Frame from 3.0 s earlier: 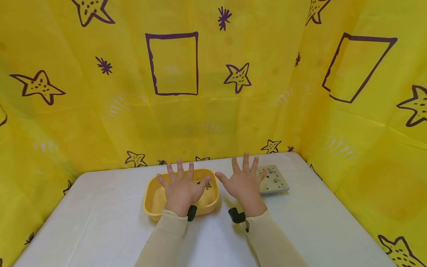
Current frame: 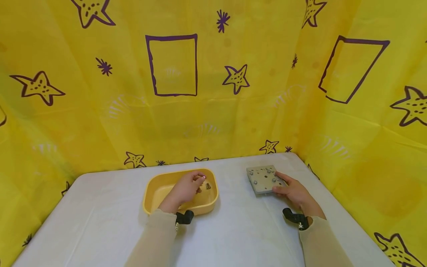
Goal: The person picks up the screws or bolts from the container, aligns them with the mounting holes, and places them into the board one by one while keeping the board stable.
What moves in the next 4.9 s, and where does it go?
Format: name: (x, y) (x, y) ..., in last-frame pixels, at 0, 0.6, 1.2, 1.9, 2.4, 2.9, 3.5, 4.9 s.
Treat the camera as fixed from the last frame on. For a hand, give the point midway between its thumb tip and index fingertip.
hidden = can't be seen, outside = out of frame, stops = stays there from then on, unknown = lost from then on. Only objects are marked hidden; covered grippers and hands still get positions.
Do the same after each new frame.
gray square board with holes: (266, 179) (260, 180) (256, 180) stops
small silver screw: (204, 178) (221, 174) (254, 187) (256, 189) stops
left hand: (203, 181) (220, 168) (252, 182) (256, 188) (225, 169) (207, 185) (206, 192) (220, 169)
right hand: (273, 181) (268, 182) (264, 183) stops

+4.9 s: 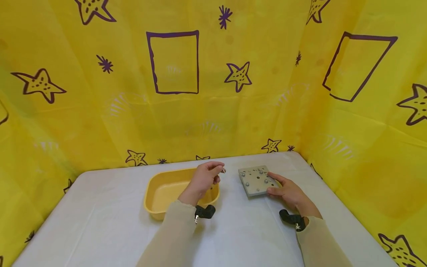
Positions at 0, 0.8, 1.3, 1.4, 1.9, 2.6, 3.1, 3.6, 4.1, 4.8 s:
short silver bolt: (223, 171) (249, 171) stops
thin silver screw: hidden (211, 186) (211, 186) (211, 186) (211, 186) (211, 186) (211, 186) (210, 190) (208, 173) (238, 167)
left hand: (221, 168) (249, 170) (250, 171) (250, 171) (236, 164) (207, 185) (208, 194) (206, 196) (207, 173) (236, 167)

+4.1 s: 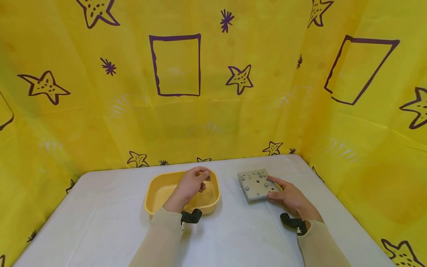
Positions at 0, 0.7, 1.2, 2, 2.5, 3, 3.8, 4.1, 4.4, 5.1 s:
thin silver screw: (209, 175) (239, 170) (242, 171) stops
left hand: (208, 175) (237, 169) (240, 171) (241, 172) (215, 173) (198, 189) (206, 192) (209, 196) (210, 197) (206, 195)

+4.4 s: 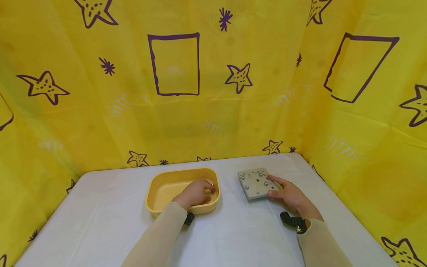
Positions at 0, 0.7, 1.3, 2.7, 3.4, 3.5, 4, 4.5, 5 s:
silver screw: hidden (211, 189) (211, 179) (268, 188) (268, 188) stops
left hand: (210, 196) (206, 194) (210, 179) (268, 186) (269, 189) (268, 189) (241, 170) (210, 184) (210, 195)

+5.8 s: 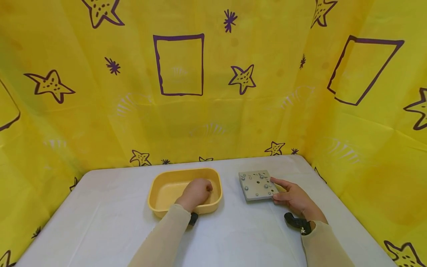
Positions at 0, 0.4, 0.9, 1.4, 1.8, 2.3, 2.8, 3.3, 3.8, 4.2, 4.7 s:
thick silver bolt: (211, 190) (206, 182) (220, 170) (247, 172) (259, 177) (258, 179) (259, 178) (257, 182) stops
left hand: (207, 193) (204, 184) (218, 170) (246, 169) (257, 174) (257, 177) (258, 177) (241, 161) (206, 175) (203, 185) (204, 184)

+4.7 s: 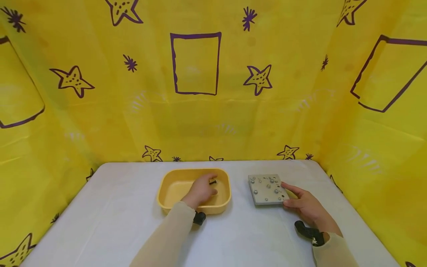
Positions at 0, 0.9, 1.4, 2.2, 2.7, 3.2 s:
black screw: (213, 182) (216, 184) (211, 181) (263, 180) (278, 188) (281, 191)
left hand: (214, 185) (213, 188) (211, 185) (269, 184) (282, 191) (284, 193)

